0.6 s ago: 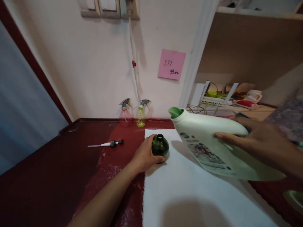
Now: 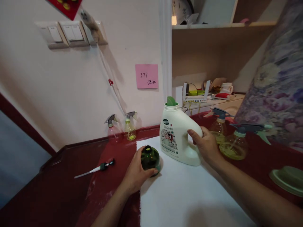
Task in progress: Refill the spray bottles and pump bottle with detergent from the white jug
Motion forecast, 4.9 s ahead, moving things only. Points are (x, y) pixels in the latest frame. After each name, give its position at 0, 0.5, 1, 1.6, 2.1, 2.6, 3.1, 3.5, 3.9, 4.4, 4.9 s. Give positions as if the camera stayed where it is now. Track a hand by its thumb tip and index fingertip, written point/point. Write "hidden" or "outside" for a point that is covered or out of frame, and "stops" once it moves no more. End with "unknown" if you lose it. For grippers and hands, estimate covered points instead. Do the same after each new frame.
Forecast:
black pump head with tube: (103, 166) (103, 166) (103, 165) (103, 164) (126, 121) (143, 136) (150, 143) stops
left hand: (156, 169)/(146, 146) (158, 169)/(142, 142) (128, 165)/(128, 146) (101, 168)/(108, 161) (129, 124)/(123, 115) (146, 135)/(141, 131) (152, 146)/(149, 140) (149, 149)/(146, 141) (149, 145)/(145, 143) stops
right hand: (189, 127)/(194, 132) (193, 149)/(196, 138) (172, 190)/(167, 189) (170, 191)/(168, 189) (171, 192)/(169, 189) (171, 192)/(168, 188) (153, 173)/(155, 146) (152, 172)/(154, 147) stops

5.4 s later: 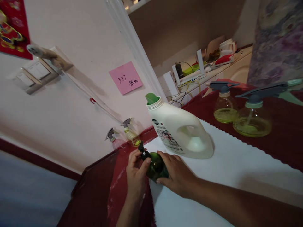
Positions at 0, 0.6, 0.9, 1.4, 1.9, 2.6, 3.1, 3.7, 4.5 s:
dark green round bottle: (156, 166) (156, 166) (156, 166) (156, 171) (157, 174) (157, 175) (158, 173) (157, 174) (155, 172)
left hand: (148, 157)/(144, 151) (148, 157)/(145, 150) (145, 157)/(143, 150) (146, 159)/(145, 150) (153, 161)/(149, 155) (147, 161)/(149, 154) (151, 161)/(147, 156) (150, 161)/(149, 153) (131, 160)/(141, 155)
right hand: (159, 180)/(156, 153) (159, 180)/(156, 153) (159, 180)/(157, 153) (149, 151)/(135, 148) (152, 154)/(137, 150) (149, 153)/(138, 150) (152, 154)/(138, 150) (151, 154)/(137, 150) (154, 184)/(149, 154)

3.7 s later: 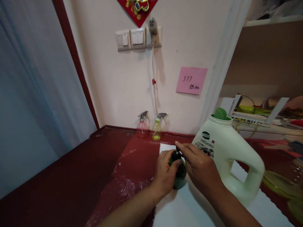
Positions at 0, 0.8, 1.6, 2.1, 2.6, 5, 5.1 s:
dark green round bottle: (178, 174) (173, 170) (258, 219) outside outside outside outside
black pump head with tube: (177, 154) (175, 153) (287, 201) outside outside outside outside
yellow spray bottle: (156, 131) (156, 131) (156, 131) (156, 131) (156, 131) (167, 165) (175, 183)
grey and yellow spray head with tube: (160, 116) (160, 116) (160, 116) (160, 116) (160, 116) (162, 131) (167, 141)
left hand: (179, 160)/(179, 152) (160, 145)/(164, 147) (160, 144)/(164, 145) unknown
right hand: (188, 155)/(175, 142) (169, 179)/(174, 152) outside/(269, 193) outside outside (189, 216)/(192, 178) (190, 218)/(192, 179)

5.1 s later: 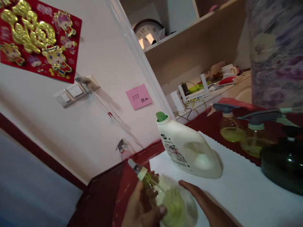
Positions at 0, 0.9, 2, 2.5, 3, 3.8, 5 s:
white detergent jug: (186, 148) (186, 148) (186, 148) (186, 148) (186, 148) (180, 157) (182, 186)
yellow spray bottle: (166, 201) (186, 207) (186, 203) (181, 194) (162, 179) (160, 179) (159, 179)
grey and yellow spray head with tube: (137, 168) hidden (138, 210) (138, 212) stops
right hand: outside/(179, 183) outside/(182, 185) outside/(184, 182) (195, 218)/(186, 178) (204, 184)/(198, 168) (177, 143)/(186, 131) (178, 166)/(170, 143)

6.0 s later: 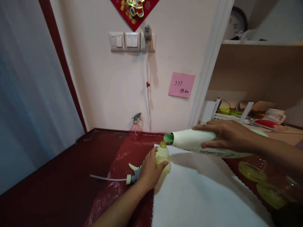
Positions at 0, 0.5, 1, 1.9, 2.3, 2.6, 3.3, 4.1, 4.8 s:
white detergent jug: (213, 142) (216, 139) (217, 138) (218, 135) (219, 134) stops

